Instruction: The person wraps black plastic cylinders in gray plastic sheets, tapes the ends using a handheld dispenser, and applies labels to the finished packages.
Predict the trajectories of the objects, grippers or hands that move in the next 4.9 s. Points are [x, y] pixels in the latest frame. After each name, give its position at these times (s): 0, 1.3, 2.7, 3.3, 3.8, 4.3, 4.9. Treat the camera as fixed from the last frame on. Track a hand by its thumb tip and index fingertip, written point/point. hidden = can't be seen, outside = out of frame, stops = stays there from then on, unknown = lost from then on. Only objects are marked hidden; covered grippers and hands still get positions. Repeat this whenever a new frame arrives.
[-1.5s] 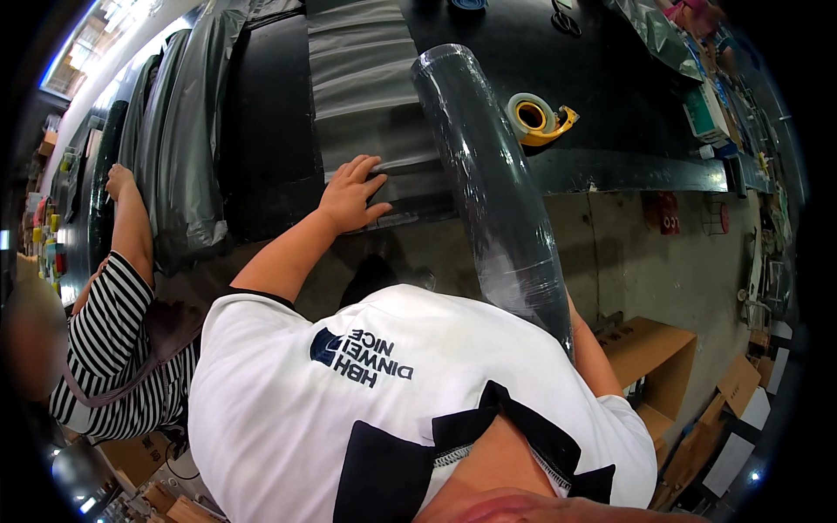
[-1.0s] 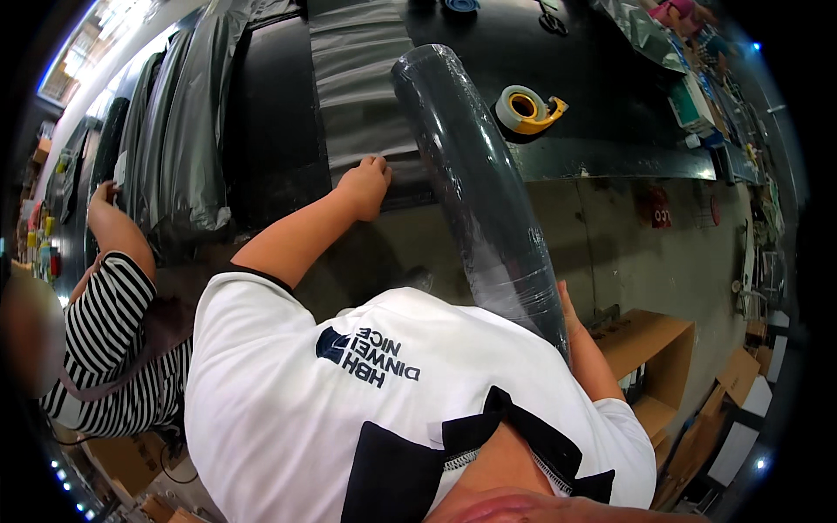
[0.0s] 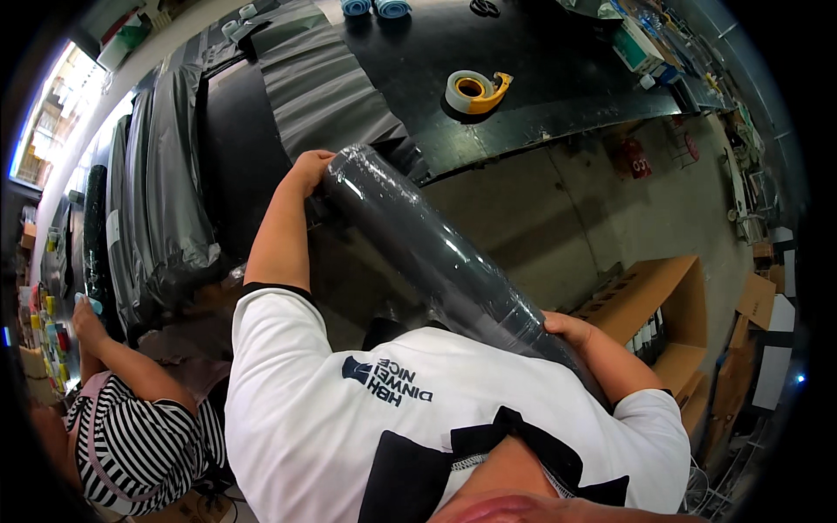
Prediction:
black plastic-wrapped cylinder: hidden [456, 208] [346, 214] hidden hidden hidden hidden
gray plastic bag: [320, 89] [321, 81] [298, 71] [316, 169] [304, 138] [326, 155] [317, 137]
left hand: [341, 161]/[344, 163] [377, 186]/[373, 184] [286, 169]/[285, 168] [346, 322]/[337, 321] [338, 267]/[331, 259] [355, 271]/[363, 265] [347, 248]/[331, 255]

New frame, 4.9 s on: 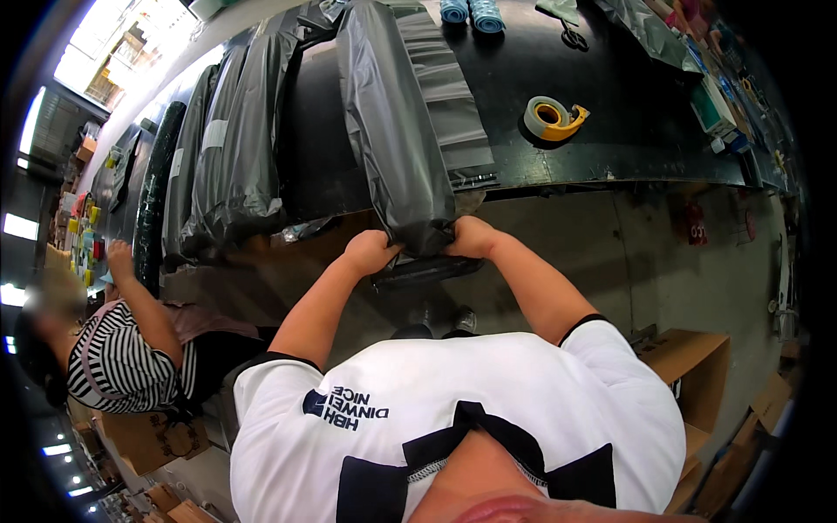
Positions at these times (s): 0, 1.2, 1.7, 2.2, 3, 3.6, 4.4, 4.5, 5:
gray plastic bag: [395, 131] [384, 198] [415, 188] [415, 203] [423, 190] [434, 153] [389, 108] [384, 96] [236, 128]
left hand: [399, 247]/[382, 250] [399, 313]/[396, 312] [401, 283]/[412, 276] [400, 292]/[402, 291] [382, 285]/[406, 274] [387, 277]/[406, 266] [395, 204]/[392, 205] [408, 193]/[410, 200] [326, 204]/[327, 202]
right hand: [446, 248]/[451, 241] [400, 304]/[398, 298] [437, 345]/[438, 338] [414, 312]/[406, 296] [549, 351]/[556, 346] [479, 260]/[460, 257] [454, 185]/[466, 170] [446, 177]/[463, 162] [339, 174]/[357, 166]

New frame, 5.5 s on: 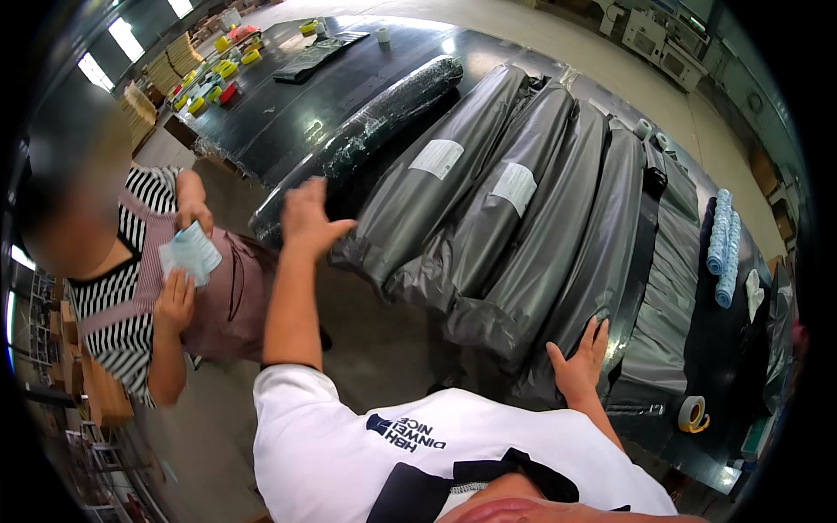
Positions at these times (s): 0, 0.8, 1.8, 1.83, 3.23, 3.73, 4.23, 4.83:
gray plastic bag: [595, 261] [664, 337] stops
black plastic-wrapped cylinder: [360, 137] [369, 176] [681, 336] [691, 354] [638, 501] [623, 503] [623, 503] [612, 504]
gray plastic bag: [667, 275] [667, 275] hidden hidden [638, 243] [640, 266] [656, 291] [631, 309]
left hand: [353, 229]/[334, 194] [343, 237]/[339, 230] [771, 363]/[772, 334] [767, 371]/[768, 347] [632, 378]/[629, 374] [629, 386]/[627, 388] [655, 439]/[662, 437] [590, 481]/[596, 475]
right hand: [553, 350]/[596, 319] [436, 228]/[405, 249] [758, 413]/[747, 378] [753, 432]/[744, 399] outside outside outside outside

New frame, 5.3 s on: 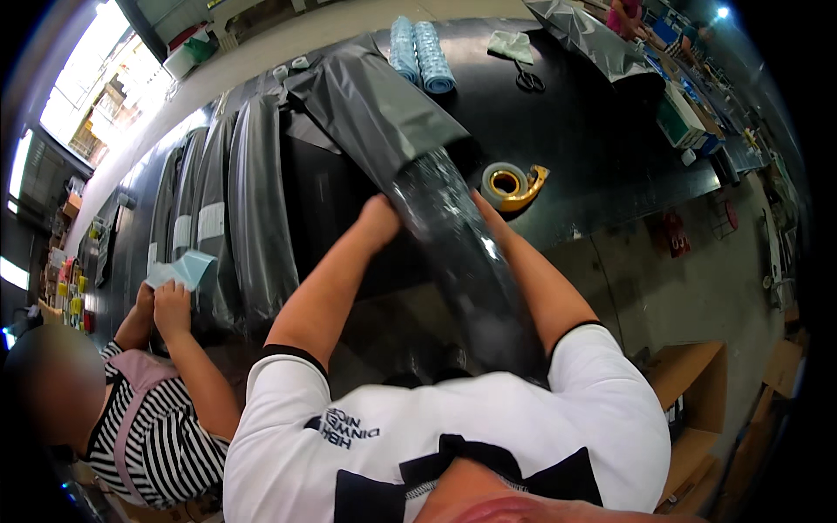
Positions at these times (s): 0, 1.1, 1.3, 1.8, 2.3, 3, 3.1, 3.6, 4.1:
black plastic-wrapped cylinder: [460, 255] [411, 277] [412, 275] [413, 311] hidden hidden hidden hidden hidden
gray plastic bag: [373, 111] [371, 151] [374, 151] [373, 158] [391, 209] [385, 212] [401, 218] [403, 233] [402, 245]
left hand: [403, 207]/[412, 201] [356, 229]/[348, 217] [357, 229]/[358, 226] [352, 278]/[347, 267] [395, 365]/[392, 359] [385, 348]/[381, 350] [389, 348]/[389, 350] [386, 335]/[393, 340] [405, 364]/[407, 361]
right hand: [466, 192]/[440, 195] [432, 208]/[430, 202] [428, 204]/[426, 201] [456, 244]/[450, 229] [463, 344]/[458, 329] [466, 308]/[470, 307] [485, 321]/[485, 313] [451, 316]/[440, 315] [405, 353]/[404, 350]

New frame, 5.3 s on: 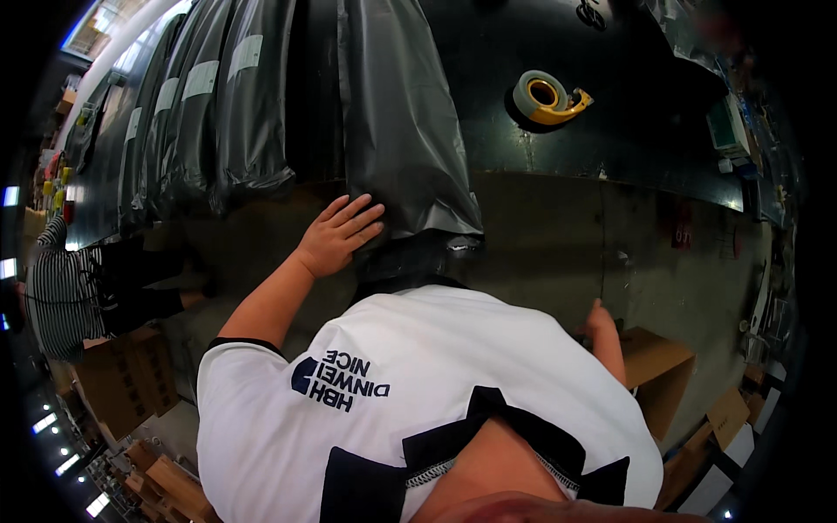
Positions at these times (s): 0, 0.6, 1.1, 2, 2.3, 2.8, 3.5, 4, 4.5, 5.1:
gray plastic bag: [403, 118] [393, 89] [389, 62] [335, 54] [336, 49] [340, 54] [309, 20] stops
left hand: [356, 239]/[379, 227] [356, 232]/[376, 211] [334, 155]/[344, 164] [313, 154]/[312, 171] [320, 188]/[302, 181] [252, 275]/[253, 262] [218, 317]/[217, 309] [218, 363]/[216, 354] [238, 368]/[235, 359] [211, 365]/[211, 356]
right hand: [589, 324]/[601, 297] [476, 202]/[468, 192] [455, 133]/[453, 148] [339, 143]/[366, 116] [343, 139]/[381, 113] [337, 137]/[349, 88] [98, 392]/[88, 393] [140, 439]/[138, 453] [137, 492]/[123, 494] [129, 484]/[127, 487]

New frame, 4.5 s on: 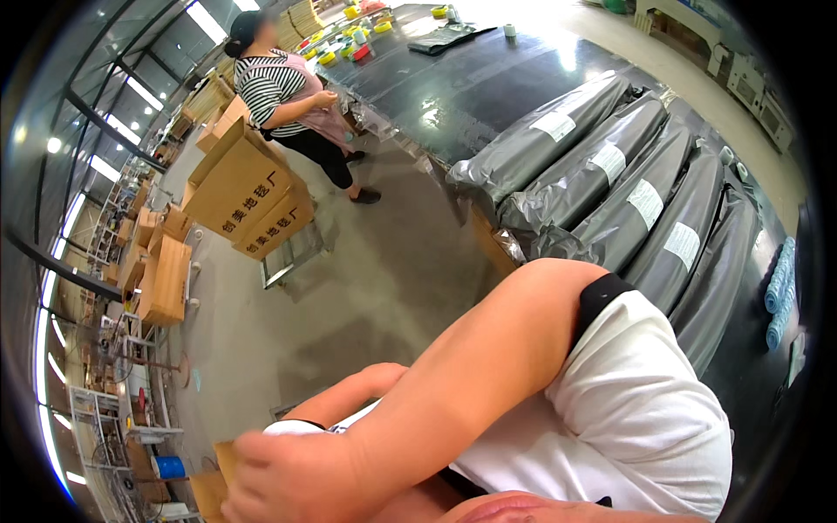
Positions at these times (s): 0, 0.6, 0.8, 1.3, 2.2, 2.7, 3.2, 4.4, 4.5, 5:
roll of white labels: hidden hidden hidden [358, 37] [358, 37] [358, 37] [366, 34] [359, 67] [360, 73] [364, 93]
left hand: [405, 382]/[405, 368] [371, 337]/[376, 328] [362, 319]/[367, 311] [362, 233]/[364, 232] [330, 102]/[327, 106] [349, 45]/[350, 42] [360, 35]/[362, 36] [347, 72]/[353, 64] [348, 76]/[351, 68] [355, 98]/[358, 91]
right hand: [284, 504]/[255, 496] [215, 410]/[199, 396] [240, 325]/[228, 317] [317, 164]/[312, 161] [396, 83]/[403, 77] [399, 88]/[404, 79] [396, 86]/[401, 76] [357, 76]/[354, 72] [360, 81]/[356, 78] [350, 92]/[372, 85]

